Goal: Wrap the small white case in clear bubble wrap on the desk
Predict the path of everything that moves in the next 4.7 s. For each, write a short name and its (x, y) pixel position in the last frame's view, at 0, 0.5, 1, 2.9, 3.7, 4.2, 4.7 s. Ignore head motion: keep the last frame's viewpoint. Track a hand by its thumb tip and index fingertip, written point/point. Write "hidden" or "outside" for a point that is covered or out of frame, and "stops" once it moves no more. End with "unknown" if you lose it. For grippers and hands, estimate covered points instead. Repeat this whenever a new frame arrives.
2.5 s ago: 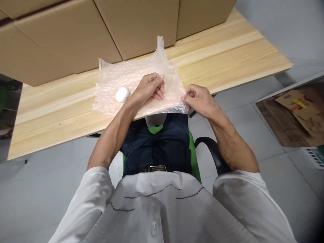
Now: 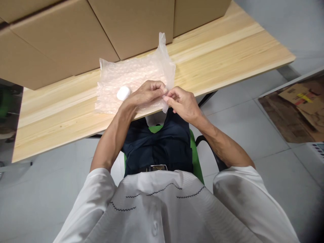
clear bubble wrap sheet: (136, 81) (136, 81) (137, 81) (149, 85) (150, 82) (152, 79) (154, 80)
left hand: (172, 92)/(161, 97) (168, 96)/(164, 97) (168, 97)/(165, 97) (108, 93)/(105, 87) (108, 91)/(106, 83) (114, 87)/(109, 73) (114, 90)/(113, 75)
right hand: (162, 98)/(168, 100) (164, 98)/(169, 102) (164, 93)/(169, 97) (192, 81)/(196, 84) (190, 70)/(191, 71) (112, 89)/(118, 91) (122, 86)/(124, 89)

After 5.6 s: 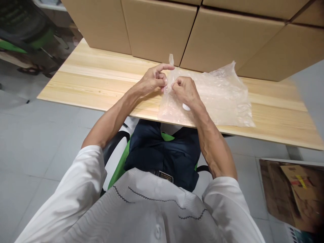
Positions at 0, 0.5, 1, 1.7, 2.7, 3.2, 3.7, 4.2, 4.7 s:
clear bubble wrap sheet: (207, 98) (208, 98) (207, 96) (208, 97) (201, 93) (198, 91) (197, 87) (182, 87) (169, 84)
small white case: (186, 106) hidden hidden hidden (184, 102) (202, 103) (223, 105) (207, 108) (199, 103)
left hand: (167, 85)/(170, 73) (166, 86)/(168, 76) (166, 82)/(163, 80) (169, 81)/(164, 83) (165, 76)/(157, 78) (162, 77)/(156, 78) (159, 77)/(157, 77) (146, 61)/(141, 55) (178, 108)/(180, 97)
right hand: (173, 85)/(175, 89) (174, 86)/(174, 89) (173, 88)/(171, 92) (172, 82)/(171, 88) (180, 105)/(175, 98) (196, 106)/(192, 97) (215, 106)/(217, 96) (201, 108)/(205, 104) (191, 105)/(195, 101)

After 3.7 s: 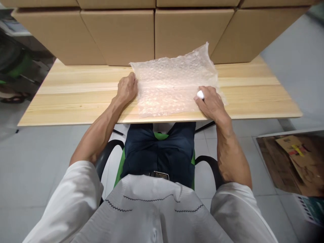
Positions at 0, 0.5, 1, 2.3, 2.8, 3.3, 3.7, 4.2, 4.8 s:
clear bubble wrap sheet: (176, 84) (160, 86) (147, 87) (160, 79) (158, 78) (162, 76) stops
small white case: (201, 95) (186, 101) (177, 99) (186, 91) (186, 91) (186, 91) (186, 91) (186, 91) hidden
left hand: (138, 81)/(136, 82) (121, 69)/(115, 64) (161, 107)/(162, 96) (158, 93)/(159, 82) (167, 103)/(169, 89) (165, 111)/(167, 92) (161, 115)/(165, 94) (153, 118)/(156, 96) (190, 104)/(195, 93)
right hand: (196, 98)/(195, 88) (182, 103)/(186, 98) (172, 102)/(176, 97) (190, 87)/(195, 79) (200, 89)/(197, 84) (207, 90)/(199, 91) (208, 91)/(200, 92) (205, 90)/(201, 93) (212, 85)/(212, 89)

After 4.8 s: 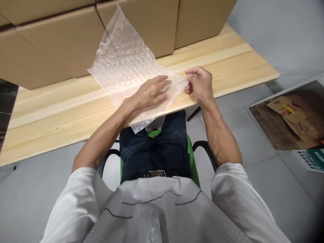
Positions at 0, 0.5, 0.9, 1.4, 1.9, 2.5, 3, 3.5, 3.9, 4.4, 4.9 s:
left hand: (168, 96)/(171, 83) (176, 96)/(172, 90) (175, 94)/(174, 96) (173, 94)/(173, 93) (172, 92)/(170, 95) (172, 92)/(171, 93) (172, 93)/(171, 94) (171, 93)/(169, 94) (173, 91)/(169, 93) stops
right hand: (184, 71)/(186, 74) (177, 80)/(177, 78) (177, 72)/(182, 76) (173, 85)/(178, 88) (174, 87)/(177, 92) (168, 89)/(177, 91) (169, 85)/(178, 91) (170, 90)/(176, 93) (171, 89)/(175, 93) (168, 90)/(174, 94) (169, 92)/(174, 94)

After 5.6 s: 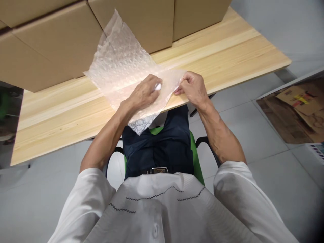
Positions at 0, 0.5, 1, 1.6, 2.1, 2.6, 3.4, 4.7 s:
clear bubble wrap sheet: (133, 77) (144, 82) (155, 77) (156, 79) (154, 82) (156, 83) (158, 82) (159, 83)
small white case: (157, 86) (115, 92) (107, 95) (96, 98) stops
left hand: (159, 92)/(162, 86) (124, 94)/(122, 91) (116, 100)/(113, 95) (166, 126)/(165, 122) (163, 120)/(163, 120) (159, 120)/(160, 121) (159, 118)/(157, 122) (168, 119)/(161, 124)
right hand: (171, 80)/(180, 81) (182, 72)/(188, 77) (207, 60)/(210, 71) unknown

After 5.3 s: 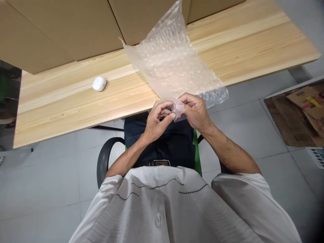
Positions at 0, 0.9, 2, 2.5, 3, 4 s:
clear bubble wrap sheet: (173, 69) (180, 74) (184, 74) (183, 75) (185, 74) (183, 76)
left hand: (176, 114)/(171, 104) (167, 105)/(166, 111) (171, 110)/(168, 116) (171, 113)/(163, 119) (171, 112)/(169, 119) (171, 114)/(171, 122)
right hand: (174, 106)/(177, 109) (169, 115)/(173, 118) (169, 109)/(176, 115) (169, 113)/(170, 114) (171, 110)/(173, 115) (171, 111)/(174, 114)

